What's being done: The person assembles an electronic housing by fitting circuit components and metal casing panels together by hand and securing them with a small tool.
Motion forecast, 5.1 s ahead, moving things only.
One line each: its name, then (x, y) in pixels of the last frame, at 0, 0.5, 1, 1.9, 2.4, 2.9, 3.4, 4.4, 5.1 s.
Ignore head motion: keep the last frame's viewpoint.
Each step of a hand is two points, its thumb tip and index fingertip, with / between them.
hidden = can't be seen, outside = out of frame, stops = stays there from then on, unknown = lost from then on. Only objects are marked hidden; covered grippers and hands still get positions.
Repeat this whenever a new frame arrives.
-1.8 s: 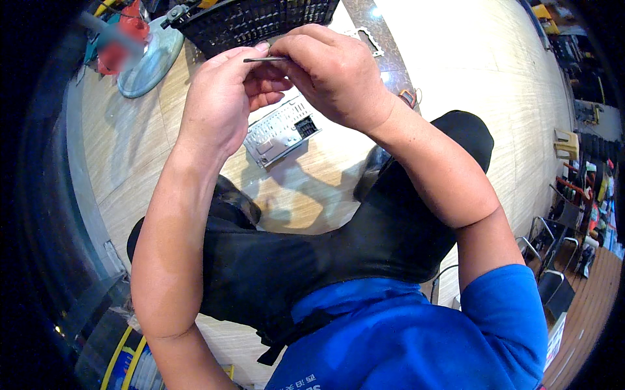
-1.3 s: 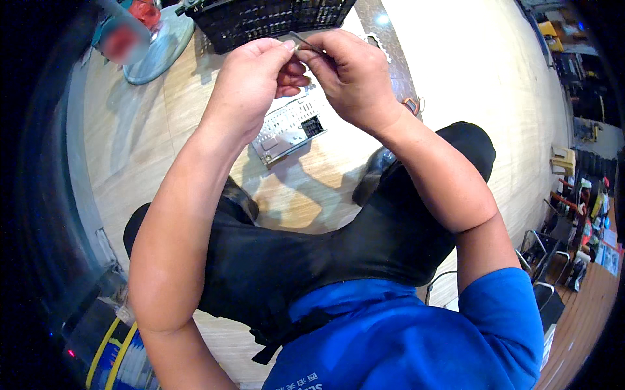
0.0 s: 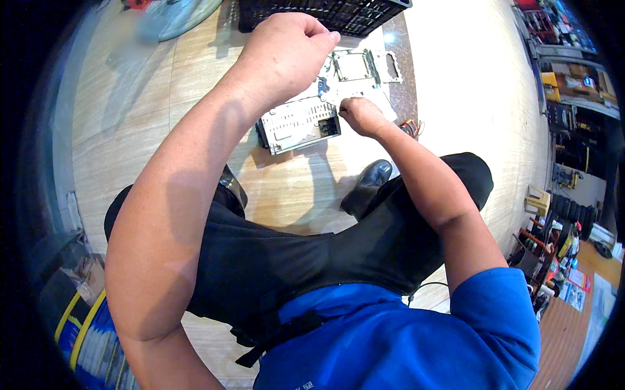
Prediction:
left hand: (332, 37)/(326, 45) (332, 39)/(326, 45) (330, 44)/(320, 48) (330, 48)/(319, 52) (312, 79)/(301, 68) (274, 162)/(274, 140) (270, 171)/(271, 148) (271, 169)/(272, 150) (263, 169)/(273, 145)
right hand: (340, 113)/(345, 113) (338, 113)/(342, 112) (331, 113)/(339, 117) (348, 113)/(344, 109) (366, 110)/(361, 111) (361, 113)/(357, 113) (360, 115)/(356, 115) (359, 116)/(356, 118) (350, 111)/(347, 107)

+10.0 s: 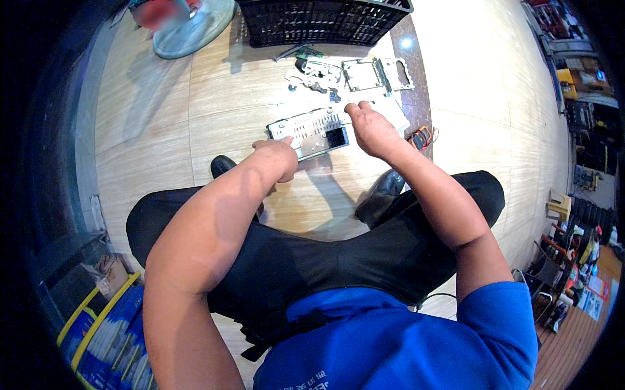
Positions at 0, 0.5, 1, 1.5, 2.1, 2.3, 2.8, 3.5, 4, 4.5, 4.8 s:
thin metal hex key: (346, 123) (344, 124) (345, 123) (344, 123) (344, 123) (344, 123) (345, 123) (345, 123) (345, 123) (347, 123) (367, 92)
left hand: (281, 177)/(287, 149) (277, 177)/(288, 140) (276, 177)/(288, 141) (276, 177)/(289, 141) (276, 178)/(287, 139) (275, 179)/(287, 140) (275, 179)/(288, 150) (276, 179)/(288, 142) (273, 179)/(284, 146) (279, 178)/(282, 163) (287, 174)/(293, 151)
right hand: (359, 121)/(355, 114) (360, 122)/(355, 115) (359, 122)/(354, 116) (358, 125)/(356, 122) (359, 125)/(355, 123) (359, 125)/(356, 123) (359, 124)/(356, 122) (357, 124)/(357, 122) (353, 125)/(356, 122) (354, 124)/(357, 120) (368, 102)/(372, 103)

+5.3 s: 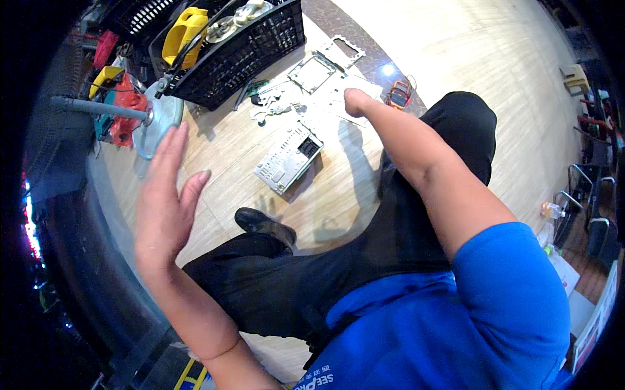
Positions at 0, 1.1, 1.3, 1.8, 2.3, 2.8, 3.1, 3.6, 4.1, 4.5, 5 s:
thin metal hex key: hidden hidden hidden hidden hidden hidden (316, 83) (295, 101) (303, 103) (306, 105) (303, 114)
left hand: (203, 174)/(187, 124) (242, 182)/(237, 137) (242, 185)/(239, 136) (248, 183)/(244, 140) (247, 186)/(243, 142) (249, 173)/(240, 137) (255, 155)/(245, 124) (260, 154)/(250, 129) (258, 164)/(250, 143) (263, 160)/(255, 141) (267, 165)/(256, 138)
right hand: (352, 107)/(352, 109) (330, 121)/(330, 121) (323, 127)/(323, 127) (316, 131)/(314, 132) (318, 130)/(318, 131) (325, 121)/(324, 121) (315, 104)/(314, 104) (304, 119)/(303, 118) (312, 119)/(305, 109) (313, 118)/(306, 108) (311, 125)/(305, 120)

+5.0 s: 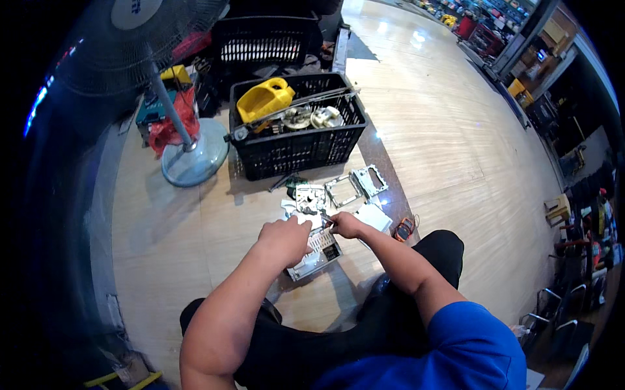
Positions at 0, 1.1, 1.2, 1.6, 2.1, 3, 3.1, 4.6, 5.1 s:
thin metal hex key: (327, 221) (323, 221) (323, 222) (321, 221) (326, 223) (338, 229) (338, 229) (332, 230) (331, 230)
left hand: (308, 252)/(304, 228) (302, 251)/(300, 227) (301, 251)/(299, 226) (301, 251)/(300, 225) (307, 249)/(304, 227) (304, 261)/(302, 246) (304, 261)/(301, 246) (301, 255)/(300, 235) (303, 254)/(298, 239)
right hand: (331, 233)/(327, 227) (322, 232)/(318, 227) (322, 233)/(317, 227) (321, 233)/(318, 228) (339, 225)/(342, 220) (348, 227)/(344, 229) (348, 227)/(344, 229) (344, 230)/(339, 229) (342, 229)/(336, 224)

